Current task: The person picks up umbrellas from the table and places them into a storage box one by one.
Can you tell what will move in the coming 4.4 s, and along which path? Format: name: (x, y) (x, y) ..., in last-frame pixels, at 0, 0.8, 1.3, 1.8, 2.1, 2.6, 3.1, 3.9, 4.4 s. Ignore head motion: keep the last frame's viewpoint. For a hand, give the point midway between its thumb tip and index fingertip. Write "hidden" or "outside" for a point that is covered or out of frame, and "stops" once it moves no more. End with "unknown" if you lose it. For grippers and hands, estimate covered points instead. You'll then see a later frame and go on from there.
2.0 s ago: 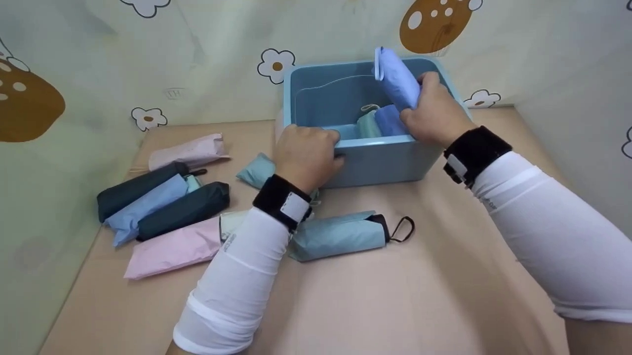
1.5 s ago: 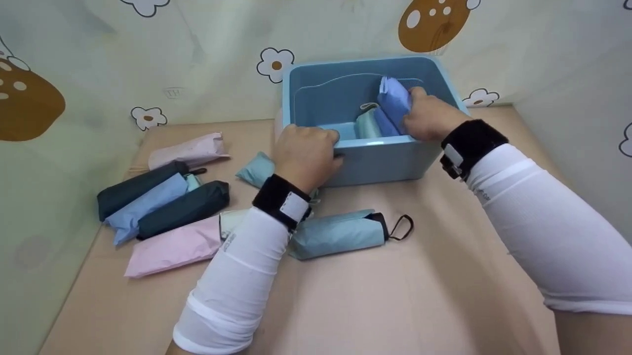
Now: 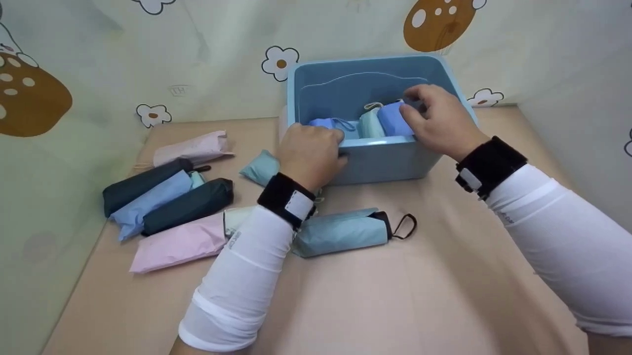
teal folded umbrella with black strap: (342, 233) (342, 233) (342, 233) (338, 236) (348, 224) (387, 79) (391, 88) (344, 125) (344, 125)
right hand: (398, 104) (392, 109) (342, 220) (347, 231) (354, 217) (388, 104) (397, 102) (393, 115) (413, 114)

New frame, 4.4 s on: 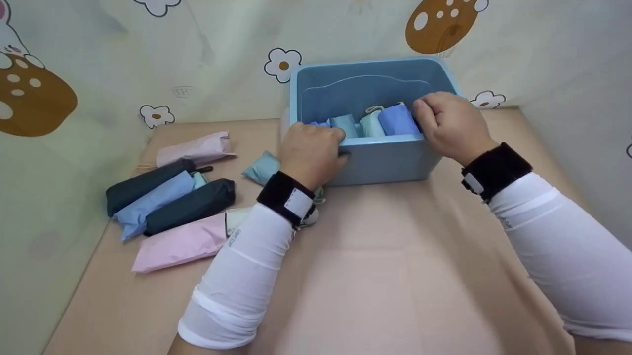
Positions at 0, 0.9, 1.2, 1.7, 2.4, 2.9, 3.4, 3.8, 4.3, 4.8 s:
whitish folded umbrella: (240, 219) (240, 219) (273, 216) (273, 219) (284, 174) (301, 108) (332, 95) (338, 109) (338, 111) (332, 122)
left hand: (335, 156) (305, 169) (300, 217) (295, 220) (296, 180) (311, 122) (333, 109) (332, 112) (332, 115) (335, 117)
right hand: (415, 116) (431, 138) stops

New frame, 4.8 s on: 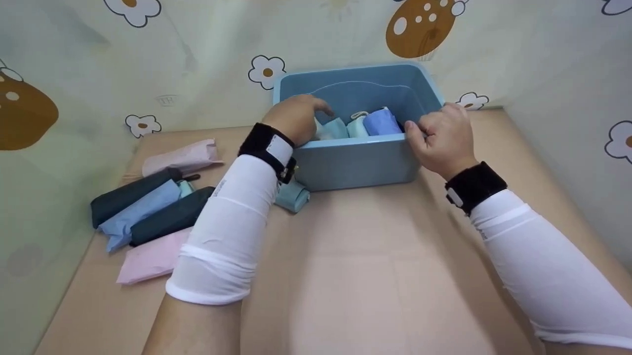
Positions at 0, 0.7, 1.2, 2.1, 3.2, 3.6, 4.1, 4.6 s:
teal folded umbrella with turquoise handle: (290, 196) (290, 196) (290, 196) (276, 187) (271, 195) (278, 197) (283, 168) (320, 104)
left hand: (318, 123) (306, 108) (277, 115) (289, 182) (286, 204) (283, 206) (289, 166) (308, 114)

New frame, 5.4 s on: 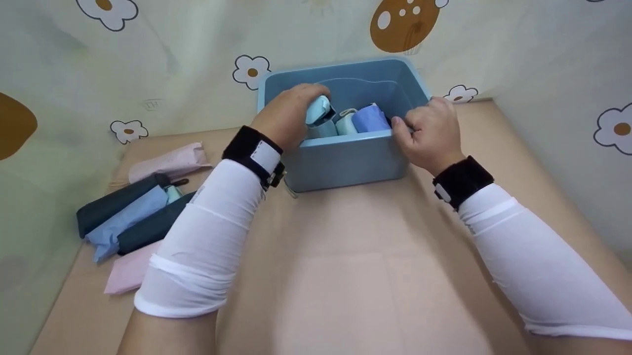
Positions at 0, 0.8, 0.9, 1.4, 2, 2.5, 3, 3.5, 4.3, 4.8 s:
teal folded umbrella with turquoise handle: (316, 110) (318, 110) (318, 111) (321, 117) (341, 118) stops
left hand: (316, 119) (315, 113) (317, 115) (315, 119) (312, 115) (305, 100) (265, 105) (255, 137) (263, 153) (257, 153)

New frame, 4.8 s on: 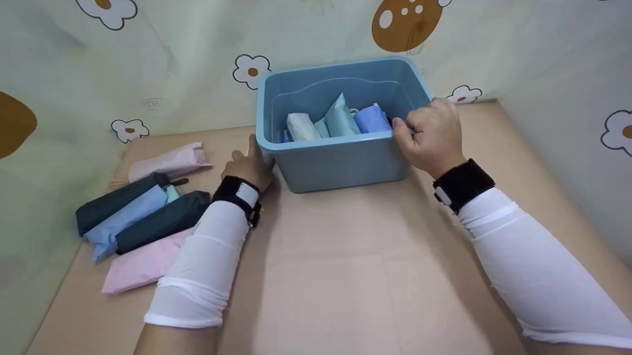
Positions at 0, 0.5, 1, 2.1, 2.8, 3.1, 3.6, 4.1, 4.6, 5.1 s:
pale pink folded umbrella: (258, 149) (251, 148) (229, 130) (287, 86) (310, 93) (311, 99) (317, 112) (322, 116) (326, 117) (328, 117)
left hand: (256, 153) (249, 160) (224, 147) (277, 106) (301, 113) (305, 116) (312, 126) (313, 131) (317, 137) (318, 120)

